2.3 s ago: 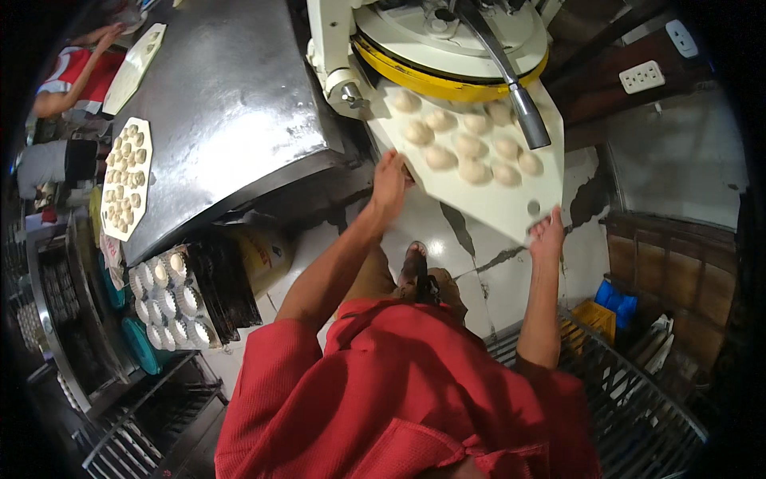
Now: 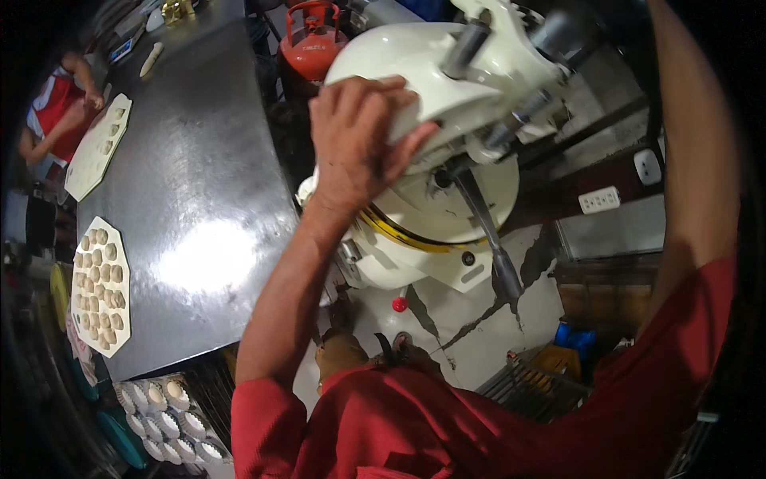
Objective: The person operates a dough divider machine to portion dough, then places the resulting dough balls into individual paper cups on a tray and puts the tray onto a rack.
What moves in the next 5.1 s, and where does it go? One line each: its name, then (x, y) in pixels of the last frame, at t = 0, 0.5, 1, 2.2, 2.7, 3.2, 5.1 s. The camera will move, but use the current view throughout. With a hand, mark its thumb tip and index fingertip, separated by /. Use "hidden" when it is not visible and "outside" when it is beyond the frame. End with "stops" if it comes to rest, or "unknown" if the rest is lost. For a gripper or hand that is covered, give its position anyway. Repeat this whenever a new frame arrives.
long chrome press lever: hidden hidden hidden (540, 205) (509, 206) (569, 203) (624, 245)
short lever with gray handle: (491, 237) (491, 237) (491, 237) (477, 223) (483, 231) stops
lever with red knob: (400, 304) (400, 304) (400, 304) (400, 304) (379, 299) (328, 326) (335, 323)

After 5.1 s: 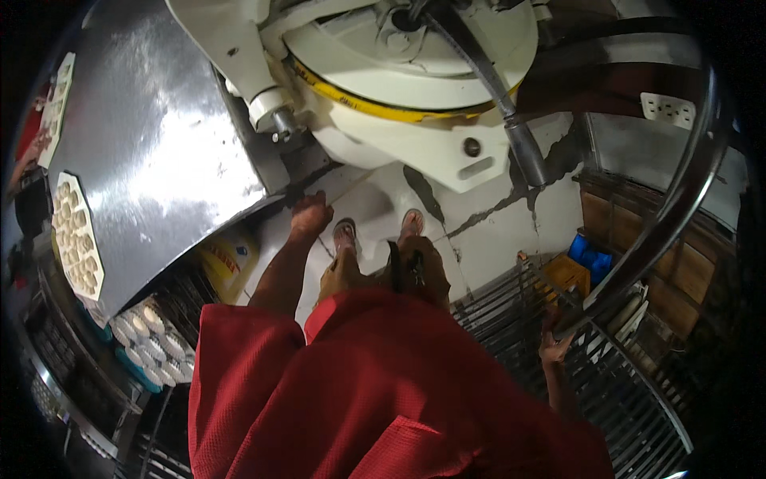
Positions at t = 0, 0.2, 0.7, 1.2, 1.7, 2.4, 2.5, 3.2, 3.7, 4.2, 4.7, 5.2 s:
long chrome press lever: (682, 192) (686, 208) (690, 210) (685, 214) (684, 226) (682, 223) (683, 221) (672, 196) (587, 109) hidden hidden hidden
lever with red knob: (314, 212) (314, 211) (314, 211) (315, 212) (315, 209) (313, 211) (312, 212) (309, 212) (341, 183) (373, 194) stops
left hand: (329, 209)/(321, 201) (328, 208)/(321, 199) (330, 209)/(321, 201) (330, 208)/(323, 202) (332, 208)/(323, 199) (333, 205)/(321, 197) (334, 205)/(321, 198) (335, 195)/(317, 200) (357, 161)/(350, 166) (281, 180)/(273, 179) (234, 171)/(224, 166) (225, 169)/(215, 162)
right hand: (548, 326)/(553, 308) (550, 322)/(554, 308) (552, 328)/(559, 307) (554, 330)/(557, 307) (584, 343)/(591, 325) (548, 323)/(556, 308) (546, 327)/(550, 311) (543, 311)/(544, 302) (530, 314)/(534, 307) (629, 417)/(627, 410) unknown

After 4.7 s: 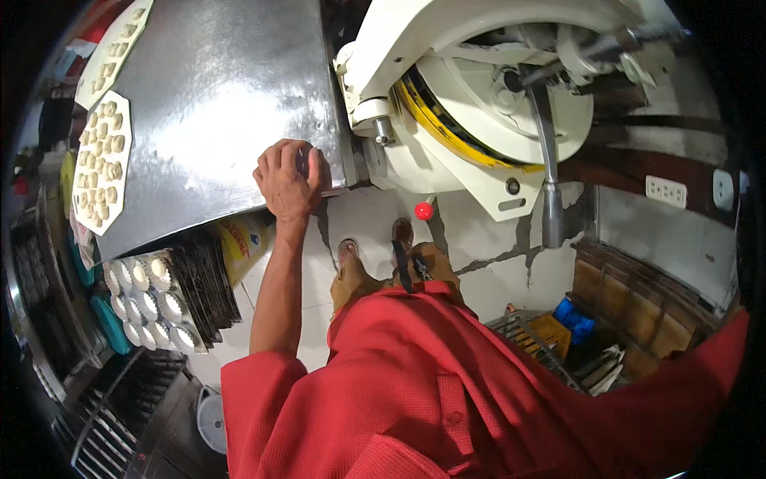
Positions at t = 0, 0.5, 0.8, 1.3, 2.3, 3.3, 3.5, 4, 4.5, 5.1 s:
white plastic dough plate: (497, 186) (497, 186) (500, 176) (491, 227) (236, 195) (187, 122) stops
round dough ball: hidden hidden hidden hidden hidden hidden hidden (140, 267) (153, 307) (153, 307)
round dough ball: hidden hidden hidden hidden hidden hidden hidden (136, 251) (136, 282) (127, 276)
left hand: (311, 152)/(303, 144) (303, 147)/(294, 137) (321, 153)/(317, 150) (379, 184)/(409, 186) (195, 240)/(211, 223) (165, 166)/(165, 164) (173, 157)/(167, 156) (176, 302)/(174, 300) (140, 314)/(132, 311) (132, 223)/(125, 216)
right hand: (709, 127)/(704, 130) (699, 138)/(692, 141) (533, 191)/(524, 194) (547, 286)/(535, 292) (374, 233)/(356, 241) (188, 115)/(185, 98) (191, 129)/(195, 112) (141, 262)/(138, 249) (137, 285)/(131, 277) (156, 130)/(156, 119)

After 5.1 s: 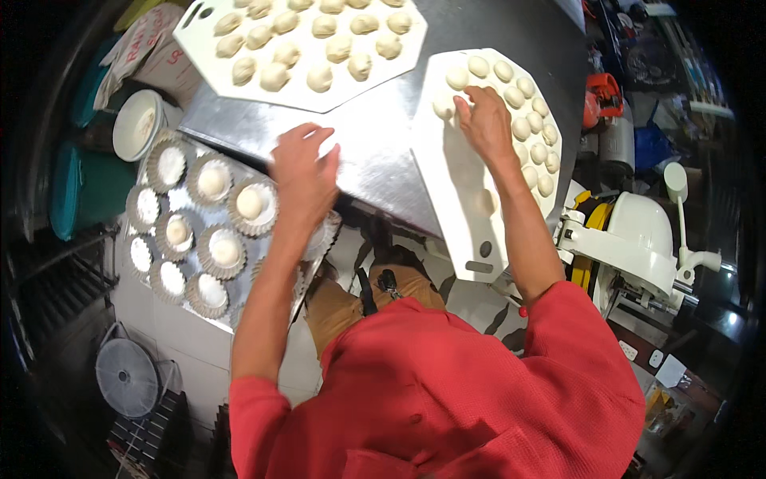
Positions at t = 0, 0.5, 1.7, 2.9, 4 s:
round dough ball: hidden (444, 74) (207, 290) stops
round dough ball: hidden hidden (173, 298) (137, 258) (137, 258)
round dough ball: hidden hidden hidden (468, 62) (488, 93)
round dough ball: hidden hidden hidden (491, 118) (517, 48)
left hand: (333, 146)/(330, 127) (462, 85)/(444, 69) (177, 293)/(164, 289) (472, 69)/(454, 54) (493, 108)/(483, 93)
right hand: (451, 103)/(456, 94) (514, 87)/(507, 87) (173, 269)/(165, 257) (495, 118)/(495, 105) (515, 48)/(516, 45)

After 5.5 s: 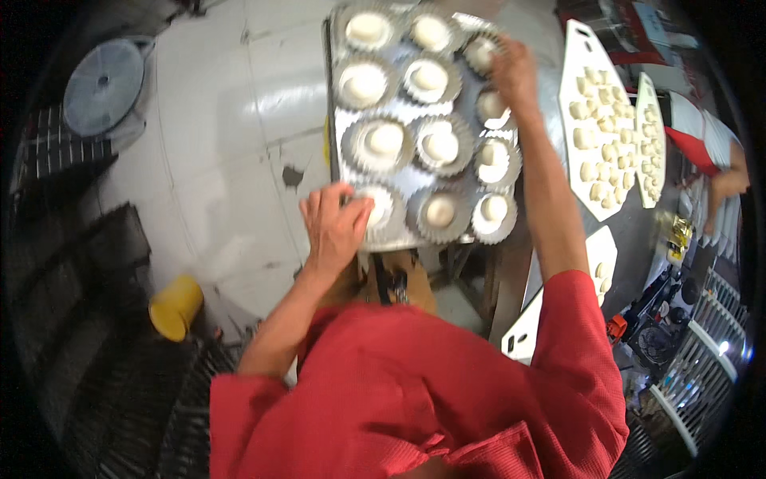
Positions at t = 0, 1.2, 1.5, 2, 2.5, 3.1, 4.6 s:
metal baking tray with fluted cups: (429, 126) (420, 107) (337, 64) outside hidden hidden hidden
round dough ball: (439, 212) (426, 197) (349, 172) (152, 46) hidden hidden hidden
round dough ball: (440, 145) (430, 128) (344, 91) outside hidden hidden hidden
round dough ball: (429, 78) (416, 67) (316, 20) hidden hidden hidden hidden
round dough ball: (491, 105) (485, 97) (414, 38) outside hidden hidden hidden
round dough ball: (384, 140) (370, 120) (269, 95) (111, 29) hidden hidden hidden
round dough ball: (366, 29) (357, 17) outside hidden hidden hidden hidden
round dough ball: (364, 83) (353, 66) (243, 43) hidden hidden hidden hidden
round dough ball: (431, 32) (422, 23) outside hidden hidden hidden hidden
round dough ball: (373, 208) (361, 180) (279, 162) (118, 74) hidden hidden hidden
round dough ball: (483, 54) (478, 47) outside hidden hidden hidden hidden
left hand: (367, 208)/(367, 202) (338, 166)/(328, 170) (234, 145)/(243, 150) (90, 71)/(101, 78) unknown
right hand: (492, 55)/(499, 40) (512, 188)/(519, 175) (488, 158)/(471, 163) outside outside unknown

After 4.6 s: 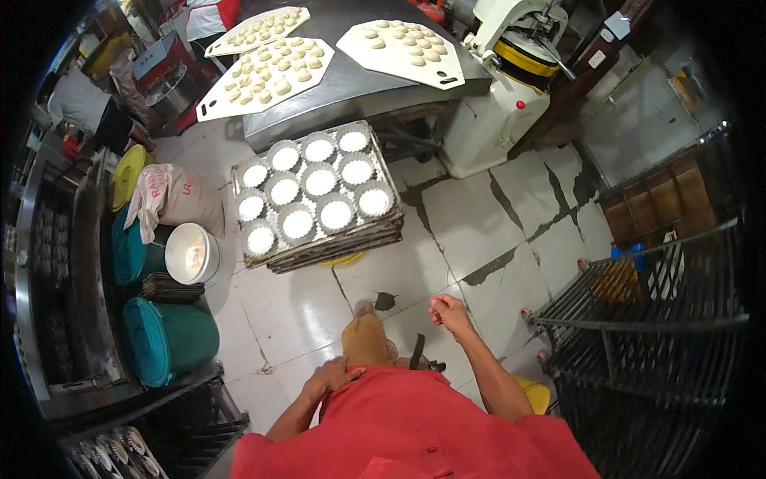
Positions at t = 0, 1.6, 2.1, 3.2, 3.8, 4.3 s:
round dough ball: hidden (422, 56) (374, 196) (373, 186) stops
round dough ball: hidden (432, 51) (356, 170) (357, 162) stops
round dough ball: hidden (378, 46) (378, 46) (378, 46) (360, 84) (342, 127)
round dough ball: hidden (371, 36) (371, 36) (371, 36) (357, 48) (340, 109)
round dough ball: hidden hidden hidden (400, 44) (408, 40) (366, 80)
left hand: (361, 366)/(351, 354) (424, 57)/(413, 58) (381, 203)/(368, 208) (373, 49)/(361, 53) (366, 48)/(360, 54) (344, 112)/(334, 117)
right hand: (432, 301)/(429, 301) (427, 48)/(430, 46) (360, 176)/(348, 174) (399, 40)/(402, 38) (404, 39)/(409, 43) (365, 77)/(360, 74)

